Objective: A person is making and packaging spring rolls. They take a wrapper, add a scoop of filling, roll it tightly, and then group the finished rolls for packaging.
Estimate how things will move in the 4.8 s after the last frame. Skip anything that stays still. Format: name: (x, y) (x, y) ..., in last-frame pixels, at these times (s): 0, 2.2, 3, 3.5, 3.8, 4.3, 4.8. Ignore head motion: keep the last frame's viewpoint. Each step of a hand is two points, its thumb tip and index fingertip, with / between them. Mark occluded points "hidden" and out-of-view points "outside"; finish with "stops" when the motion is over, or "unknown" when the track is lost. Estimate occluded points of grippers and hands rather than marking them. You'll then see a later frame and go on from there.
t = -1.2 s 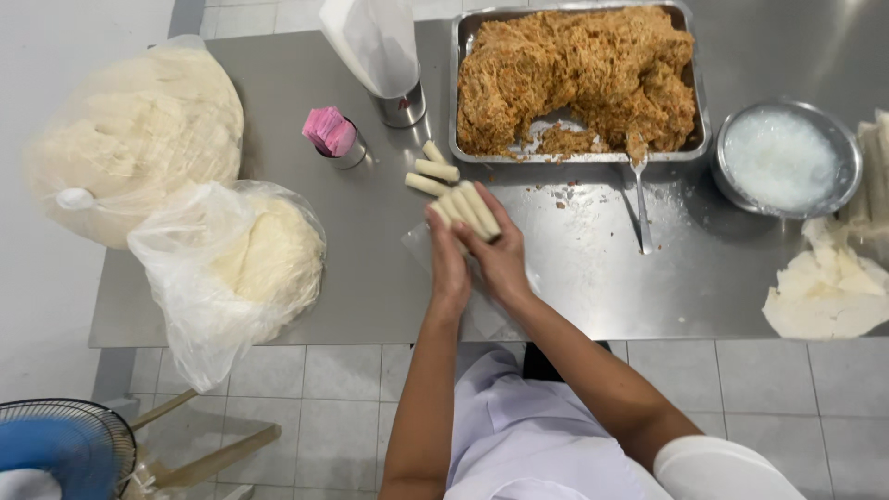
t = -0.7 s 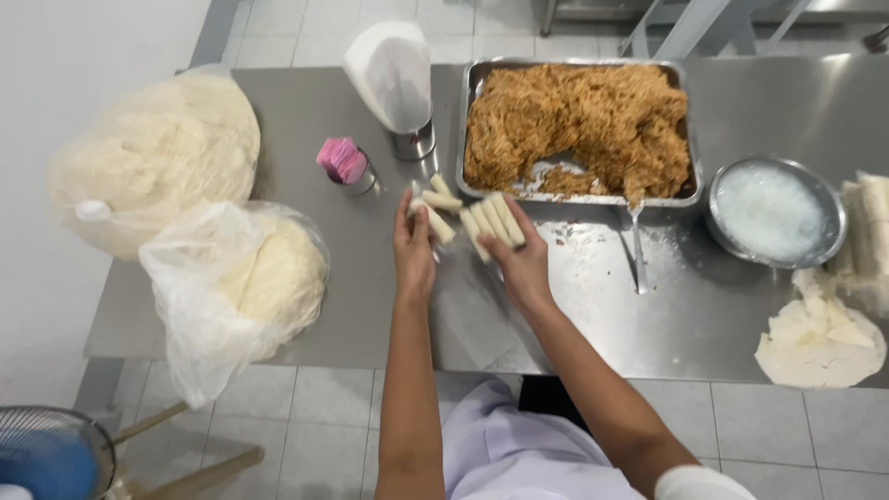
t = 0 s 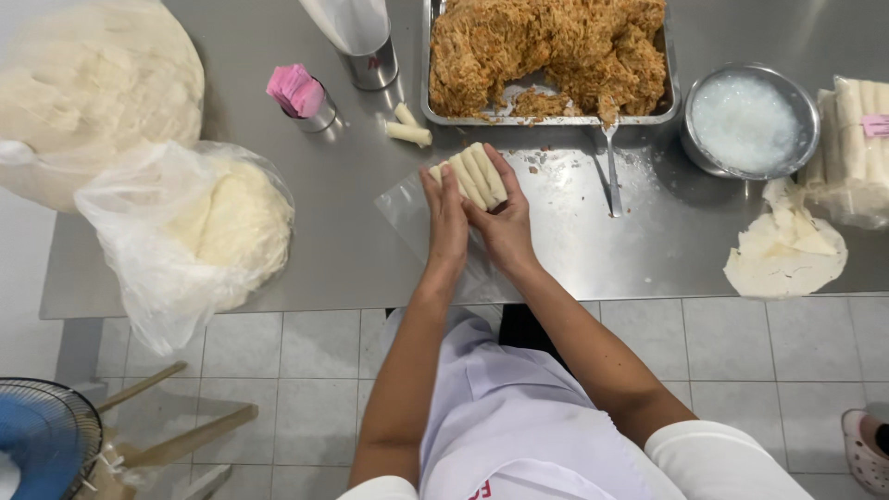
bunch of spring rolls: (469, 176) (488, 247) (467, 188) (465, 151) (441, 156) (456, 127) (469, 140)
small clear packaging bag: (424, 229) (501, 224) (481, 163) (490, 130) (463, 143) (459, 142) (468, 156)
left hand: (446, 174)/(421, 176) (485, 255)/(477, 261) (498, 230)/(498, 219) (498, 230)/(511, 225) (496, 242)/(498, 236) (498, 238)/(498, 236) (514, 233)/(513, 230)
right hand: (459, 213)/(494, 154) (480, 281)/(478, 234) (466, 232)/(468, 215) (466, 181)/(464, 160) (458, 178)/(467, 180) (464, 171)/(478, 159) (492, 166)/(489, 138)

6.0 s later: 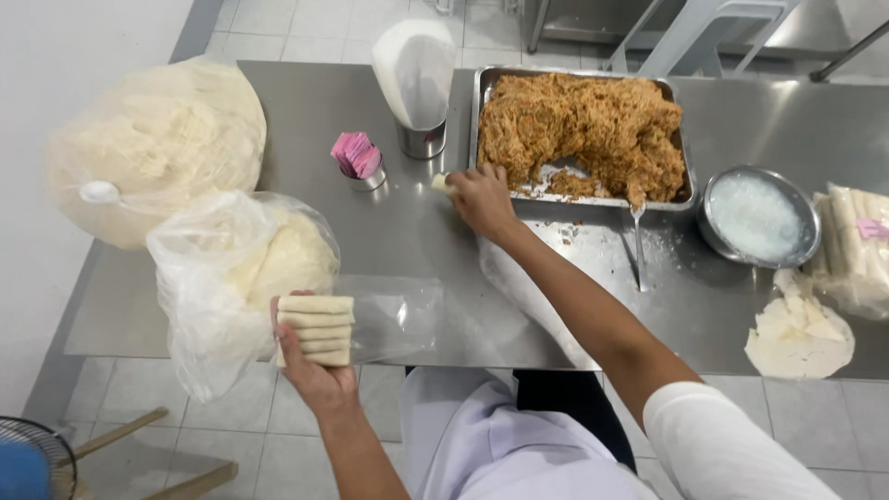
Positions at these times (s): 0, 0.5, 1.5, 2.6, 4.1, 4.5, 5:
bunch of spring rolls: (315, 331) (401, 304) (448, 281) (470, 284) (402, 200) stops
small clear packaging bag: (361, 319) (444, 306) (491, 279) (483, 303) (414, 222) (415, 229) (415, 229)
single spring roll: (447, 183) (760, 199) (501, 246) (489, 268) hidden hidden hidden
open white plastic bag of wrappers: (239, 285) (239, 285) (239, 285) (239, 285) (239, 285) (240, 267) (249, 288)
left hand: (276, 329)/(274, 302) (380, 306)/(384, 275) (415, 291)/(443, 245) (444, 269)/(452, 279) (395, 327)/(390, 329) (214, 311)/(161, 300) (185, 322)/(165, 325)
right hand: (452, 200)/(447, 188) (773, 206)/(760, 197) (561, 273)/(539, 263) (500, 351)/(480, 341) (428, 269)/(407, 236) (221, 302)/(189, 287) (247, 295)/(235, 292)

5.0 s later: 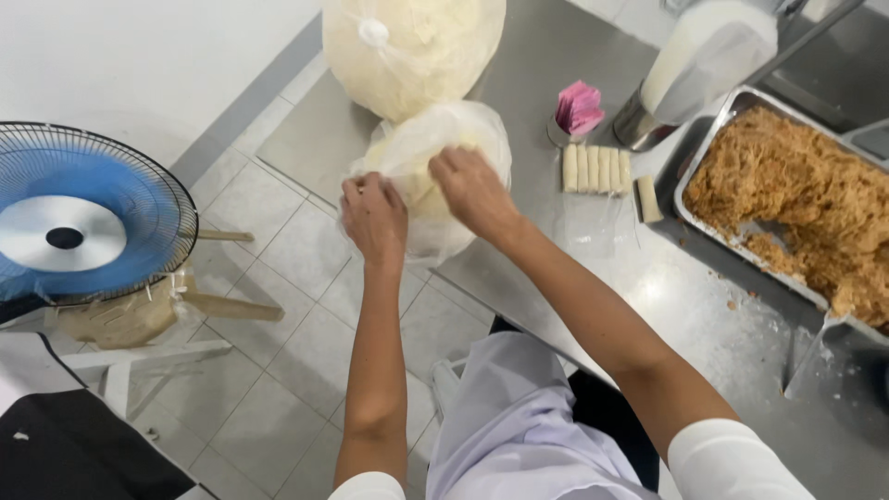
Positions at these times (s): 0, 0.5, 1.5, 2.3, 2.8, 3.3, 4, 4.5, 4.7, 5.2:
open white plastic bag of wrappers: (428, 181) (447, 195) (459, 181) stops
stack of round wrappers: (444, 169) (513, 176) (660, 309) (550, 212) (492, 183) stops
thin spring roll wrapper: hidden hidden hidden (678, 346) (750, 393) (702, 352) (661, 309) (680, 324) (736, 340) (671, 366)
left hand: (391, 183)/(368, 176) (477, 276)/(440, 263) (635, 323)/(612, 336) (591, 186)/(552, 171) (741, 403)/(717, 392) (650, 322)/(647, 337) (628, 248)/(621, 242) (637, 258)/(666, 294) (711, 295)/(742, 324) (666, 325)/(650, 302)
right hand: (441, 187)/(436, 180) (546, 147)/(550, 169) (665, 362)/(682, 362) (729, 306)/(712, 312) (818, 362)/(827, 382) (650, 354)/(651, 340) (709, 336)/(697, 331) (733, 372)/(737, 320) (785, 376)/(771, 328) (735, 344)/(730, 334)

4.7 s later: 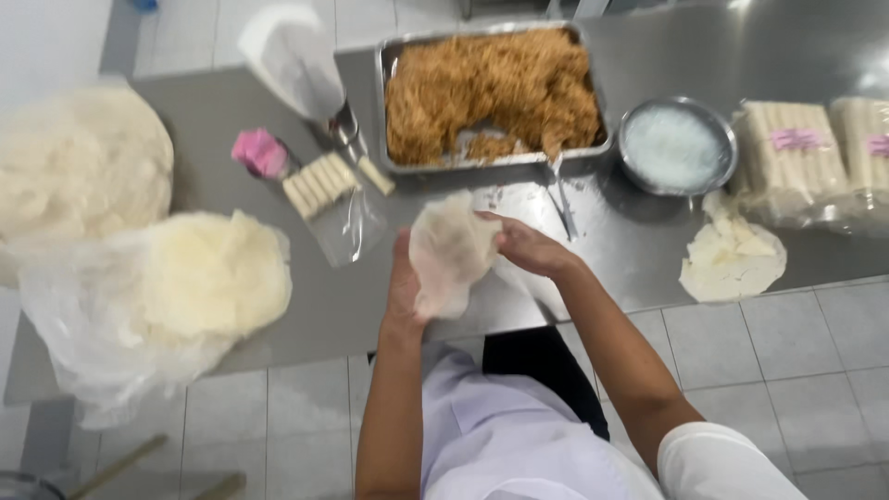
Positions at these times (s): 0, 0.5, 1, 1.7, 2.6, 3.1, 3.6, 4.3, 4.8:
thin spring roll wrapper: (451, 253) (445, 302) (447, 303) (429, 252) (433, 250) (433, 242) (433, 240) (439, 242) (429, 226)
metal fork: (563, 196) (563, 196) (563, 196) (545, 107) (476, 271) (559, 157) (559, 192) stops
left hand: (405, 236)/(453, 234) (413, 277)/(398, 266) (433, 313)/(432, 306) (469, 290)/(466, 269) (452, 322)/(448, 312) (447, 258)/(439, 253) (438, 280)/(439, 274) (424, 268)/(426, 259) (431, 270)/(442, 248)
right hand: (492, 255)/(472, 222) (480, 245)/(476, 239) (473, 295)/(474, 279) (563, 115)/(566, 115) (506, 269)/(496, 267) (558, 211)/(561, 179) (463, 276)/(460, 267) (482, 254)/(498, 263) (435, 273)/(446, 263)

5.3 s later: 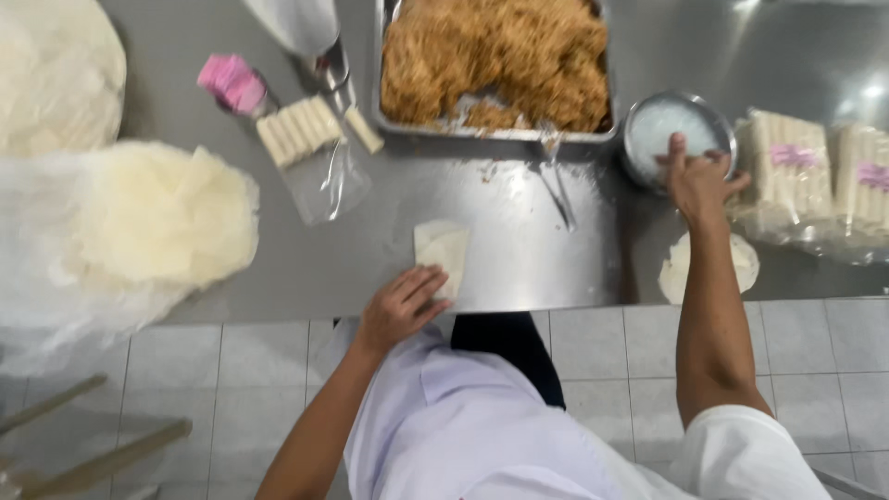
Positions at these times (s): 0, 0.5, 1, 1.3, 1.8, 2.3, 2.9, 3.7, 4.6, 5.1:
thin spring roll wrapper: (440, 258) (445, 265) (447, 257) (447, 247) (443, 241) (438, 240) (447, 218) (423, 233) (359, 141) (359, 141)
left hand: (449, 313)/(446, 288) (456, 321)/(453, 304) (441, 292)/(438, 284) (448, 281)/(453, 269) (445, 263)/(442, 253) (441, 252)/(441, 241) (445, 216)/(447, 213) (475, 314)/(486, 308) (139, 306)/(170, 284) (133, 208)/(98, 197)
right hand: (689, 143)/(665, 157) (450, 258)/(434, 228) (469, 272)/(465, 259) (455, 284)/(452, 273) (460, 260)/(457, 250) (465, 243)/(461, 244) (477, 213)/(470, 218) (401, 240)/(399, 196) (104, 237)/(120, 205) (278, 173)/(260, 167)

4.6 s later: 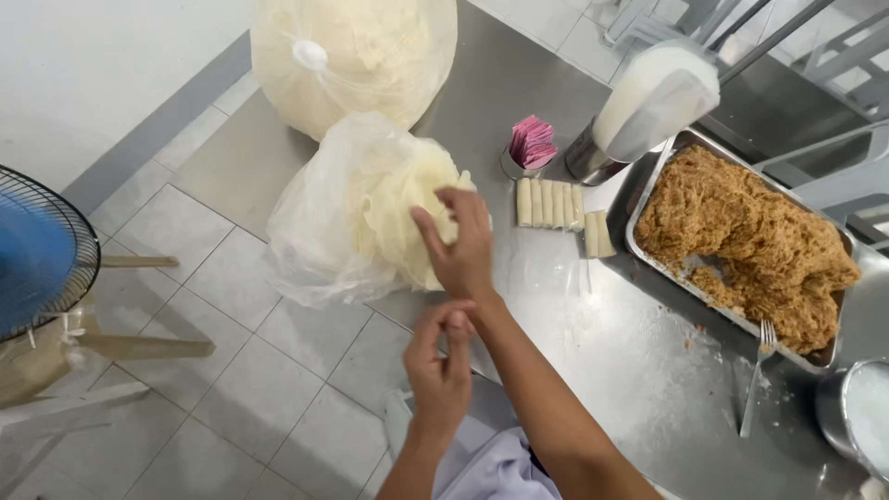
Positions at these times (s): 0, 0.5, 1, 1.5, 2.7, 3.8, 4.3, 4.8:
thin spring roll wrapper: hidden (492, 231) (570, 385) (665, 467) (656, 349) (628, 345) (648, 323) (651, 338)
metal fork: (757, 378) (757, 378) (757, 378) (757, 378) (790, 351) (660, 403) (803, 394) (803, 394)
left hand: (456, 313)/(475, 304) (426, 198)/(406, 173) (570, 323)/(561, 284) (660, 435)/(645, 429) (633, 368)/(616, 322) (607, 419)/(605, 415) (646, 380)/(635, 368) (621, 338)/(603, 334)
right hand: (414, 217)/(437, 198) (530, 230)/(513, 213) (604, 371)/(595, 367) (689, 480)/(667, 465) (778, 374)/(780, 360) (679, 420)/(664, 412) (707, 376)/(719, 355) (628, 362)/(618, 354)

